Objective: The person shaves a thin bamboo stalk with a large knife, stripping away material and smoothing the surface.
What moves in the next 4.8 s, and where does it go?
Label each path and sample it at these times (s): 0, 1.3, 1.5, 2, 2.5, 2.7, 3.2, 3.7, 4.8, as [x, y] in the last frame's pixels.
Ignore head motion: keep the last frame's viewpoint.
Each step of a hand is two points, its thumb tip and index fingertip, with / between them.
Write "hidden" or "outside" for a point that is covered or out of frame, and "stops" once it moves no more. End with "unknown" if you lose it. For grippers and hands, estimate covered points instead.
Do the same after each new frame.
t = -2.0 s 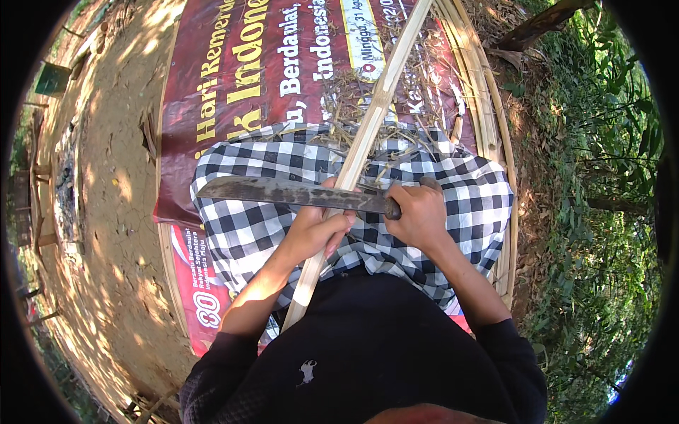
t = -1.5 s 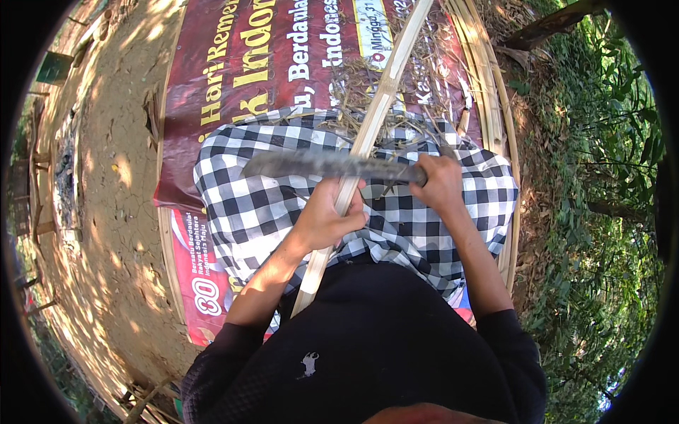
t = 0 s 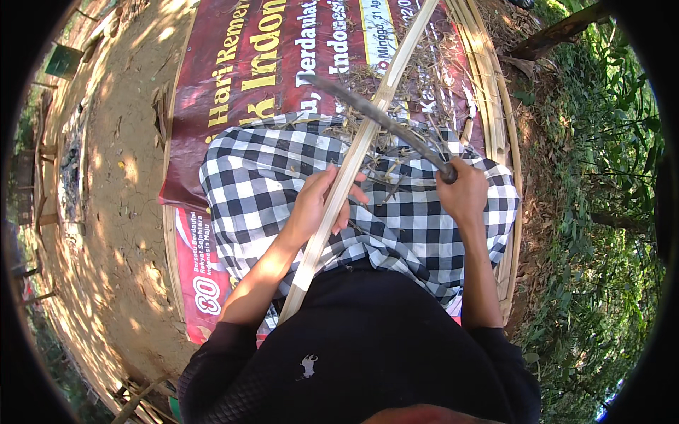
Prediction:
thin bamboo strip: [353, 161] [341, 146] [344, 140] [346, 157] [347, 149] [366, 149] [346, 155] [357, 179] [350, 159]
large machete knife: [390, 125] [334, 173] [347, 158] [316, 201] [333, 177] [358, 167] [386, 130] [467, 71] [342, 184]
left hand: [334, 166]/[359, 178] [329, 193]/[341, 192] [339, 187]/[345, 177] [351, 226]/[348, 198] [360, 213]/[352, 186] [366, 220]/[363, 194] [355, 222]/[350, 193] [352, 260]/[350, 234] [328, 195]/[355, 199]
right hand: [440, 173]/[449, 175] [397, 202]/[406, 201] [408, 195]/[418, 196] [386, 214]/[394, 207] [401, 199]/[410, 191] [424, 176]/[429, 162] [436, 163]/[445, 159] [496, 128]/[501, 133] [408, 207]/[417, 206]

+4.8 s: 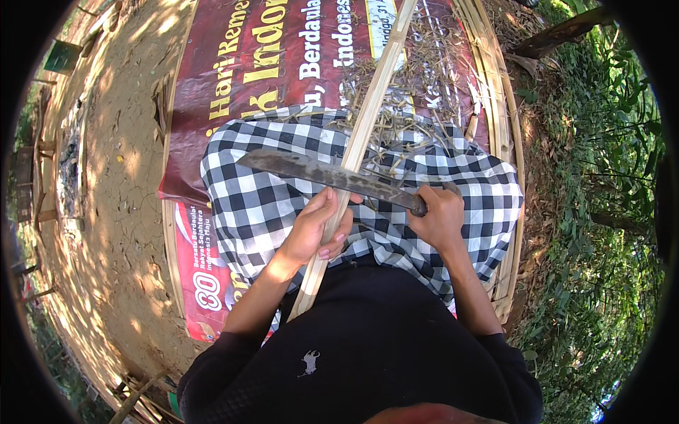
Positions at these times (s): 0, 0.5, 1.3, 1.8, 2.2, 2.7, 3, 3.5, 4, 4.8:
thin bamboo strip: [354, 154] [358, 164] [361, 184] [353, 154] [356, 148] [358, 153] [363, 143] [360, 149] [361, 184] [349, 206]
large machete knife: [345, 179] [365, 140] [414, 106] [331, 186] [335, 169] [322, 196] [349, 154] [332, 166] [363, 152] [402, 98]
left hand: [331, 191]/[359, 195] [340, 198]/[357, 213] [343, 211]/[359, 228] [334, 175]/[356, 205] [336, 180]/[353, 212] [339, 180]/[356, 207] [341, 176]/[354, 204] [341, 183]/[345, 205] [338, 208]/[337, 232] [322, 246]/[322, 269]
right hand: [412, 202]/[422, 202] [425, 171]/[434, 168] [446, 148]/[456, 149] [403, 208]/[413, 202] [407, 187]/[414, 179] [394, 205]/[403, 194] [410, 177]/[417, 172] [404, 185]/[413, 180] [424, 171]/[432, 165] [442, 133]/[445, 129]

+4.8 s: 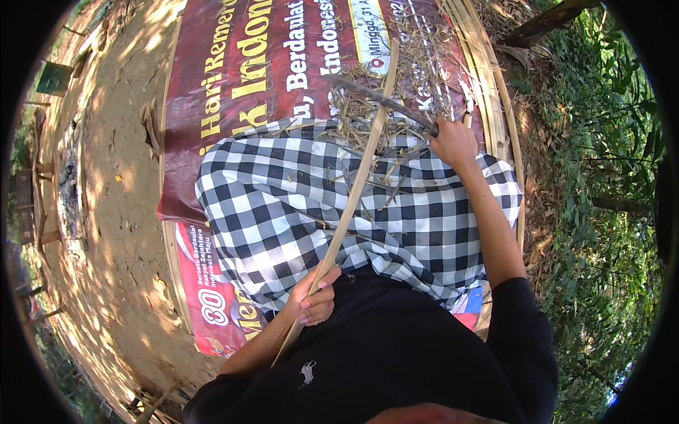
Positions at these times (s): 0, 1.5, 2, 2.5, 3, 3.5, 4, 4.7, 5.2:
thin bamboo strip: [345, 220] [336, 145] [340, 152] [334, 186] [335, 162] [338, 161] [336, 152] [337, 156] [346, 194]
large machete knife: [393, 104] [367, 123] [319, 174] [428, 72] [306, 200] [330, 185] [344, 159] [324, 171] [404, 80]
left hand: [321, 261]/[322, 284] [332, 170]/[342, 178] [335, 185]/[337, 181] [329, 215]/[331, 218] [312, 195]/[334, 216] [317, 198]/[336, 218] [318, 197]/[337, 220] [313, 203]/[333, 223] [324, 247]/[332, 216]
right hand: [435, 137]/[439, 132] [425, 168]/[435, 167] [394, 180]/[400, 166] [456, 133]/[465, 130] [380, 209]/[387, 199] [397, 187]/[404, 174] [414, 181]/[420, 171] [395, 188]/[405, 186] [416, 156]/[423, 168]

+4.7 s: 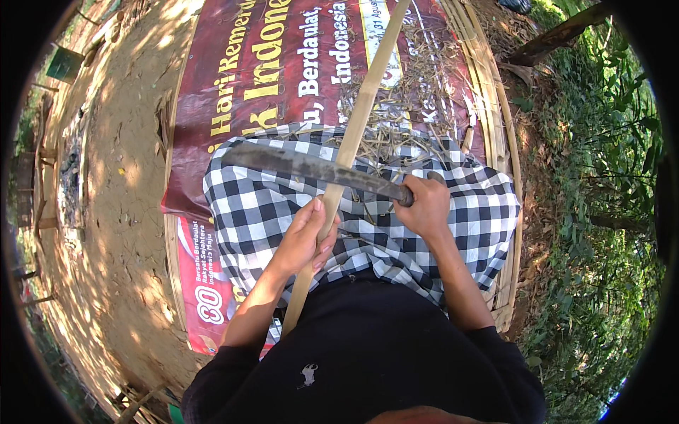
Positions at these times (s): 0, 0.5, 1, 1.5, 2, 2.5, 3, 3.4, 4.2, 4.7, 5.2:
thin bamboo strip: [346, 157] [351, 195] [378, 208] [366, 185] [362, 190] [347, 190] [352, 217] [343, 221] [335, 238] [329, 213] [348, 182]
large machete knife: [331, 173] [412, 89] [458, 100] [369, 163] [369, 153] [354, 154] [384, 153] [423, 120] [431, 96] [446, 84] [313, 198]
left hand: [320, 201]/[337, 222] [328, 244]/[336, 215] [344, 243]/[360, 238] [352, 191]/[363, 217] [352, 203]/[357, 230] [336, 207]/[345, 233] [338, 234]/[342, 260] [328, 244]/[332, 269] [314, 262]/[316, 288] [308, 226]/[336, 253] [332, 221]/[337, 239]
right hand: [398, 193]/[408, 191] [420, 163]/[426, 174] [411, 173]/[412, 188] [418, 205]/[432, 208] [428, 185]/[434, 181] [417, 193]/[422, 186] [435, 182]/[441, 176] [443, 167]/[453, 165] [452, 143]/[459, 143] [455, 155]/[460, 162] [393, 207]/[398, 200]

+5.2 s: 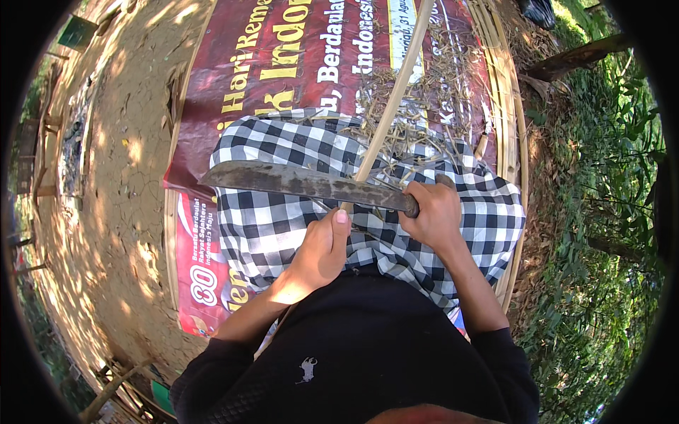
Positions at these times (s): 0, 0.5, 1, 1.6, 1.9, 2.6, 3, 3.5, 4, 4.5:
thin bamboo strip: [363, 175] [355, 208] [354, 209] [343, 232] [342, 219] [347, 162] [371, 163] [365, 150] [356, 154] [364, 159]
large machete knife: [324, 187] [360, 169] [388, 126] [412, 104] [422, 98] [365, 154] [384, 140] [353, 166] [333, 177] [330, 180]
left hand: [344, 213]/[345, 231] [350, 218]/[348, 231] [350, 224]/[348, 238] [335, 247]/[333, 266] [328, 228]/[342, 253] [338, 180]/[344, 177] [342, 185]/[361, 173] [344, 178]/[361, 173] [341, 176]/[350, 188] [348, 180]/[357, 202]
right hand: [405, 205]/[411, 198] [421, 191]/[429, 185] [438, 171]/[448, 169] [448, 148]/[454, 145] [452, 156]/[456, 161] [418, 198]/[427, 199] [426, 197]/[436, 200] [415, 208]/[423, 209] [406, 200]/[411, 189] [410, 193]/[416, 184]

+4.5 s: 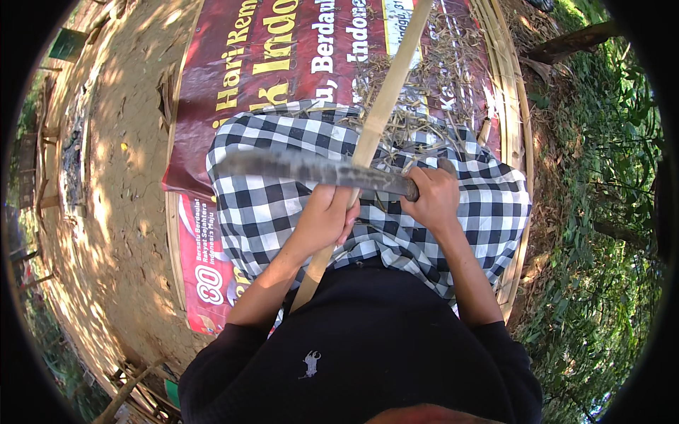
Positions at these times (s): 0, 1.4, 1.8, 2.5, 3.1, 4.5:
thin bamboo strip: [364, 151] [316, 125] [364, 70] [362, 130] [337, 212] [362, 182]
large machete knife: [331, 173] [435, 100] [507, 88] [457, 87] [445, 97] [335, 196]
left hand: [348, 174]/[359, 196] [336, 50]/[344, 41] outside [327, 135]/[307, 99] [312, 222]/[312, 202] [362, 205]/[369, 198]
right hand: [413, 184]/[419, 174] [454, 165]/[463, 178] [497, 171]/[502, 196] [455, 160]/[477, 136] [439, 165]/[449, 157] [411, 222]/[418, 214]

